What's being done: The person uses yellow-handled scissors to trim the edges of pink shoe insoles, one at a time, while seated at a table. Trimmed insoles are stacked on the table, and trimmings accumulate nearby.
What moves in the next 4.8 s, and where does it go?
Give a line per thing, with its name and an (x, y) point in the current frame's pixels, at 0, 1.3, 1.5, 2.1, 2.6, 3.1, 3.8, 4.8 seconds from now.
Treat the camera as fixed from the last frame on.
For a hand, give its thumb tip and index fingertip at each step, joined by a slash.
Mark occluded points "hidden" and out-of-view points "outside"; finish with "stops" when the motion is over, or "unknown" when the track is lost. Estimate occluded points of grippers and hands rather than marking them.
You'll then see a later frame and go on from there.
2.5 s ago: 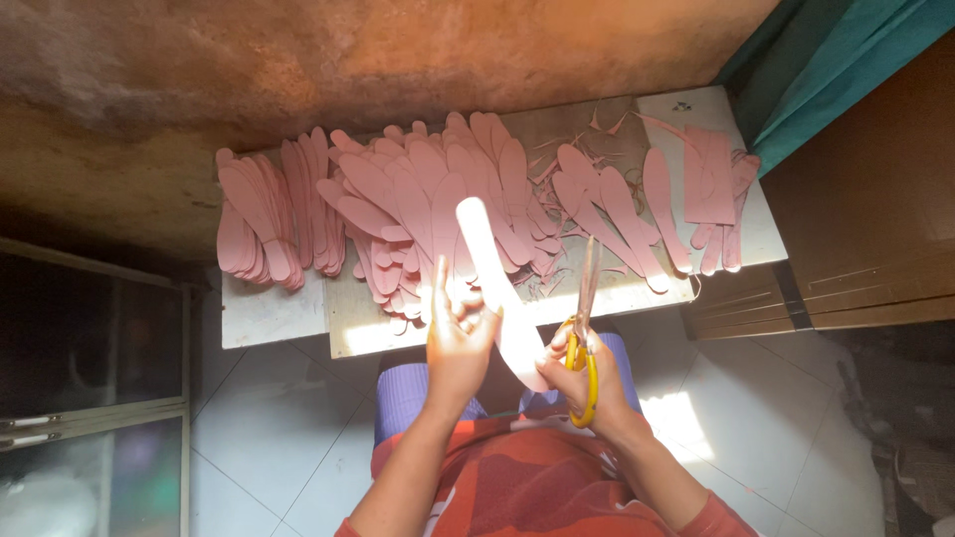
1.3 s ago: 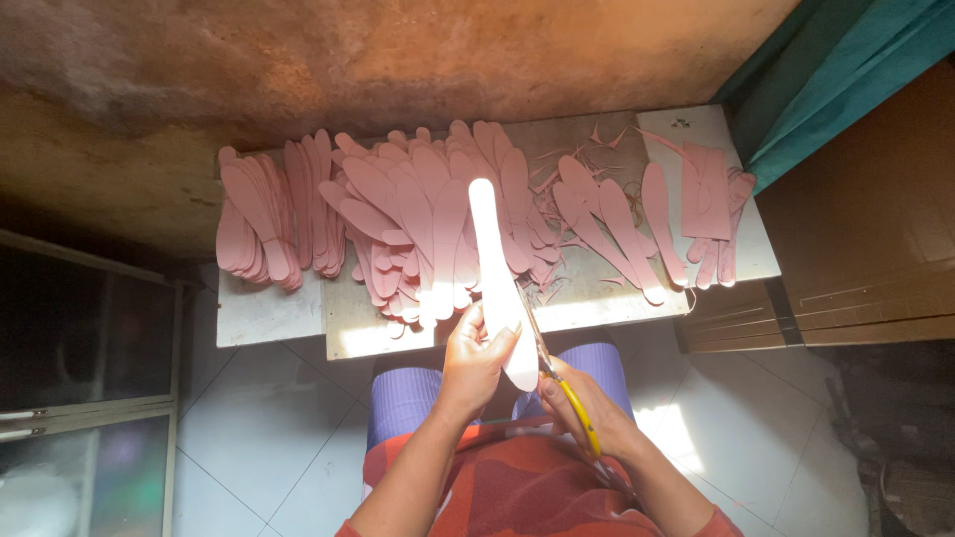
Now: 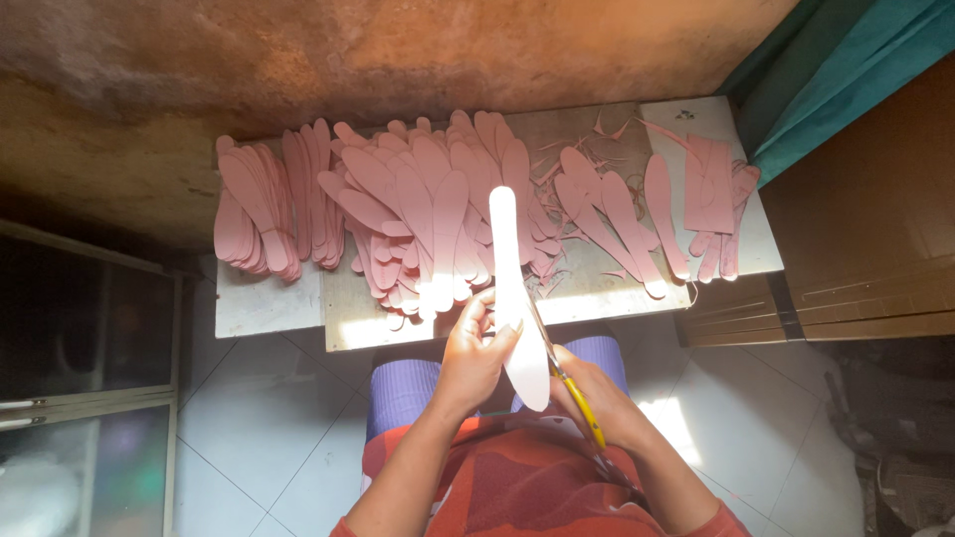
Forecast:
yellow-handled scissors: (555, 367) (562, 372) (562, 371) (565, 369) (563, 369) (565, 374) (558, 348) (545, 342)
pink shoe insole: (513, 300) (526, 324) (531, 329) (530, 325) (533, 341) (535, 346) (546, 357) (551, 380)
left hand: (518, 324)/(512, 295) (521, 327)/(516, 303) (527, 334)/(520, 309) (526, 328)/(520, 302) (522, 317)/(512, 292) (524, 324)/(514, 297) (534, 333)/(527, 307) (516, 322)/(509, 306)
right hand: (545, 382)/(535, 356) (545, 387)/(521, 370) (542, 387)/(524, 360) (542, 386)/(520, 368) (547, 377)/(520, 359) (541, 380)/(517, 368) (535, 379)/(521, 353) (530, 389)/(514, 355)

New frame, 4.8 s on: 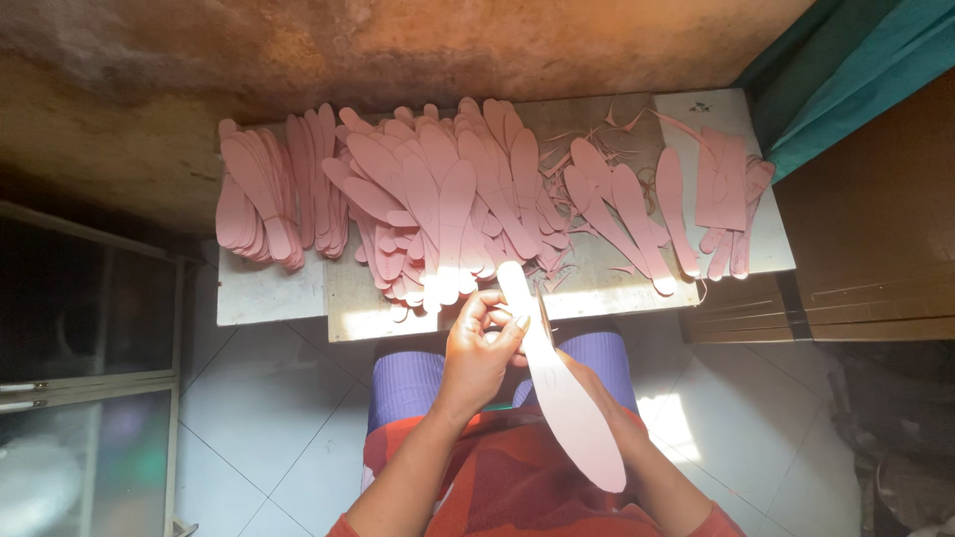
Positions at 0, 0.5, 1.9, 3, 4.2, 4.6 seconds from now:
yellow-handled scissors: (551, 340) (546, 333) (634, 319) (597, 316) (551, 389) (554, 392)
pink shoe insole: (557, 380) (553, 375) (525, 318) (470, 274) (485, 290) (485, 292)
left hand: (522, 320)/(515, 302) (521, 316)/(514, 296) (478, 295)/(466, 287) (486, 309)/(470, 275) (505, 319)/(495, 297) (506, 318)/(496, 300)
right hand: (534, 388)/(518, 352) (528, 397)/(517, 355) (591, 329)/(596, 317) (587, 308)/(565, 316) (538, 395)/(525, 398) (536, 387)/(528, 402)

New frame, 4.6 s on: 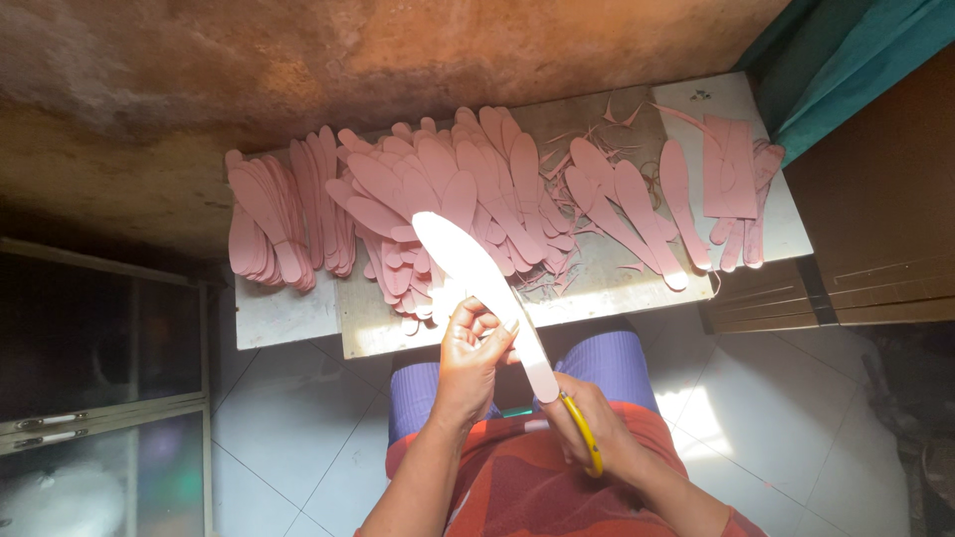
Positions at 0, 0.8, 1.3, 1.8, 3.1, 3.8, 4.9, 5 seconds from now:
yellow-handled scissors: (564, 394) (581, 346) (626, 312) (679, 261) (624, 318) (560, 359) (569, 369) (568, 370)
pink shoe insole: (491, 298) (493, 285) (445, 209) (436, 214) stops
pink shoe insole: (648, 222) (648, 222) (648, 222) (648, 222) (528, 381) (546, 392) (559, 401) (559, 402)
left hand: (511, 324)/(500, 306) (512, 300)/(501, 286) (451, 207)/(456, 213) (540, 370)/(535, 347) (549, 349)/(547, 336) (521, 314)/(509, 281) (532, 324)/(516, 292) (531, 324)/(514, 292)
right hand: (545, 391)/(540, 405) (544, 369)/(558, 363) (614, 322)/(634, 311) (662, 260)/(690, 245) (598, 334)/(601, 323) (557, 373)/(532, 349) (566, 378)/(548, 376) (564, 374)/(550, 383)

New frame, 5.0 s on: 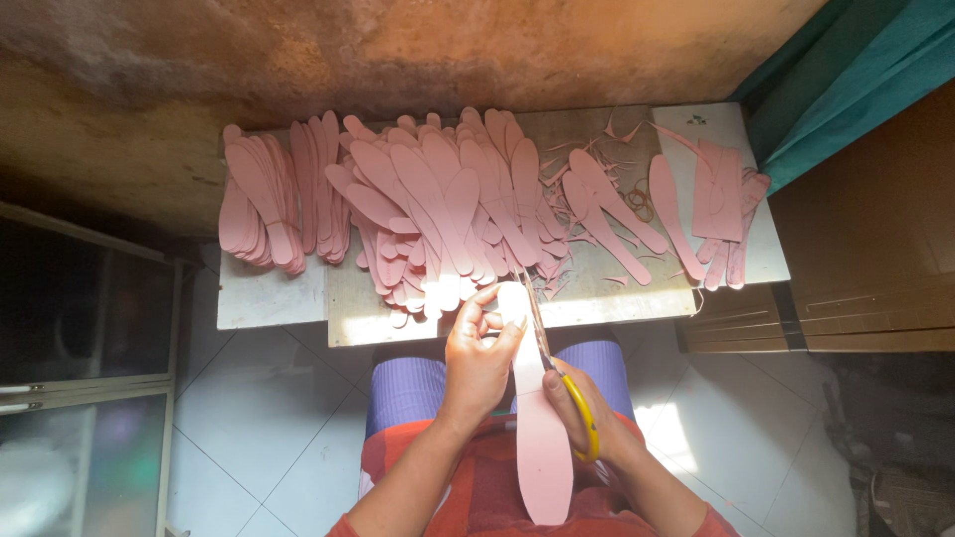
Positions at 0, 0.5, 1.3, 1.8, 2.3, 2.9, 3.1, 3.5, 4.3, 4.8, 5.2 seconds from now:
yellow-handled scissors: (552, 370) (548, 365) (545, 357) (545, 359) (552, 353) (562, 355) (562, 358) (563, 361) (565, 356) (550, 362) (549, 365)
pink shoe insole: (537, 404) (532, 402) (538, 409) (536, 409) (541, 417) (544, 413) (545, 414) (545, 417) (452, 362) (455, 378) (454, 379)
left hand: (519, 322)/(505, 289) (520, 319)/(506, 286) (515, 316)/(506, 289) (516, 315)/(507, 289) (531, 323)/(526, 298) (538, 319)/(533, 293) (538, 321)/(532, 295) (539, 320)/(533, 296) (530, 305)/(531, 300) (518, 314)/(521, 303) (517, 316)/(520, 307)
right hand: (549, 373)/(532, 383) (546, 365)/(532, 392) (538, 356)/(522, 379) (540, 355)/(520, 383) (546, 349)/(526, 364) (558, 364)/(542, 363) (560, 368)/(543, 353) (557, 370)/(543, 342) (555, 371)/(537, 360) (543, 371)/(524, 367) (543, 381)/(525, 369)

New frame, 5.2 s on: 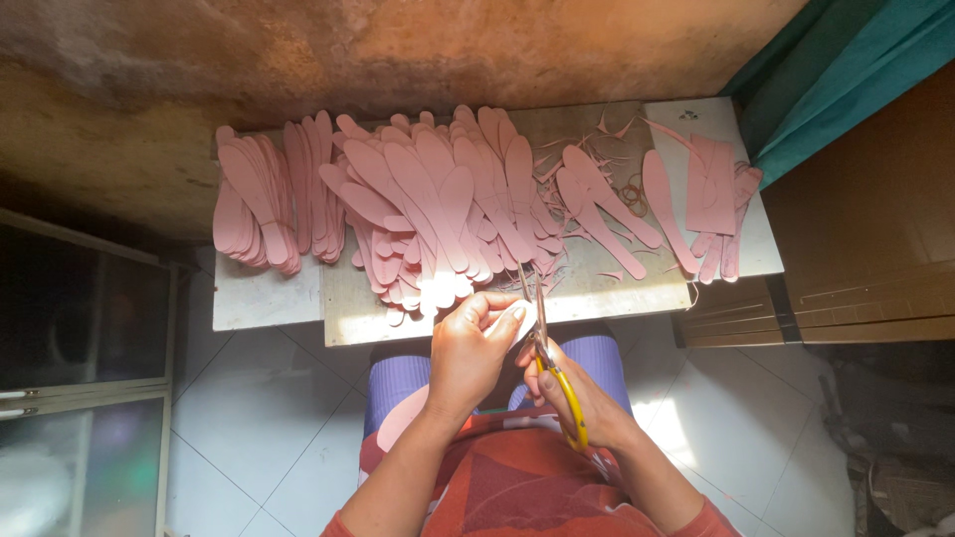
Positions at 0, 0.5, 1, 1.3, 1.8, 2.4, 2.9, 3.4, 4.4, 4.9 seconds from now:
yellow-handled scissors: (546, 358) (547, 357) (552, 358) (552, 354) (558, 336) (558, 345) (555, 346) (556, 348) stops
pink shoe insole: (452, 376) (455, 375) (452, 375) (444, 369) (451, 323) (439, 342) (429, 331) (429, 329) (426, 312) (428, 296)
left hand: (514, 310)/(516, 301) (520, 311)/(519, 302) (521, 312)/(520, 307) (519, 306)/(516, 294) (525, 303)/(515, 277) (530, 308)/(521, 291) (526, 304)/(519, 288) (526, 306)/(520, 289) (526, 308)/(523, 293) (523, 312)/(515, 291)
right hand: (540, 374)/(522, 364) (545, 369)/(532, 374) (548, 371)/(542, 382) (549, 367)/(544, 384) (563, 348)/(536, 361) (562, 358)/(526, 353) (557, 358)/(533, 367) (556, 360)/(536, 369) (557, 360)/(544, 370) (551, 362)/(552, 376)

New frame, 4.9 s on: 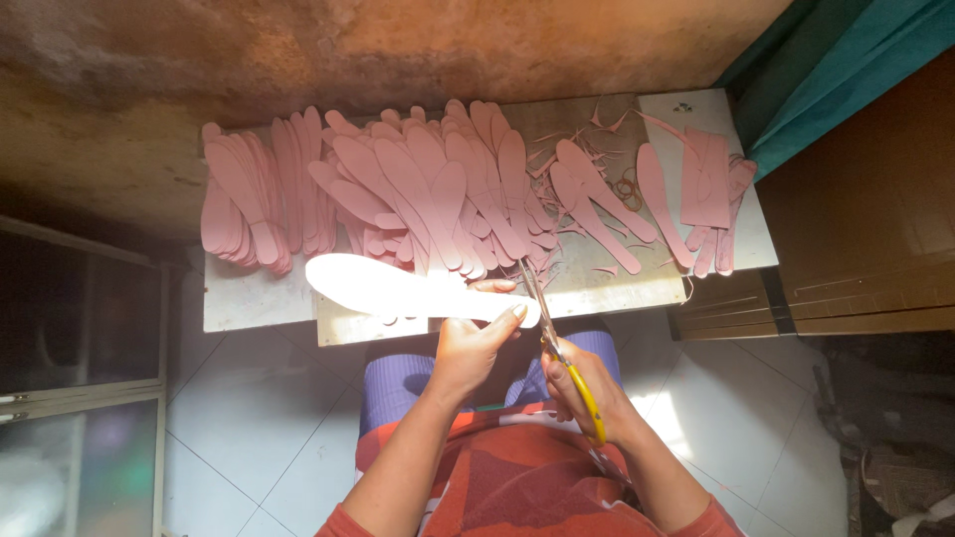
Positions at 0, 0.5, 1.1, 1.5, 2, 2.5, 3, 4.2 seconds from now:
yellow-handled scissors: (557, 352) (557, 344) (548, 353) (598, 331) (616, 340) (600, 339) (613, 303) (676, 357)
pink shoe insole: (422, 295) (428, 288) (443, 240) (508, 256) (548, 255) (527, 271) (475, 213) (452, 217)
pink shoe insole: (591, 218) (591, 218) (591, 218) (591, 218) (591, 218) (591, 218) (591, 218) (575, 355)
left hand: (519, 311)/(510, 290) (512, 310)/(492, 283) (508, 307)/(496, 272) (543, 336)/(536, 306) (540, 322)/(532, 294) (532, 330)/(540, 312) (478, 273)/(474, 255) (602, 357)/(602, 317)
right hand: (548, 361)/(549, 375) (551, 355)/(533, 358) (553, 363)/(527, 372) (548, 348)/(570, 336) (564, 352)/(585, 344) (551, 364)/(569, 354) (574, 302)/(593, 305) (622, 357)/(653, 344)

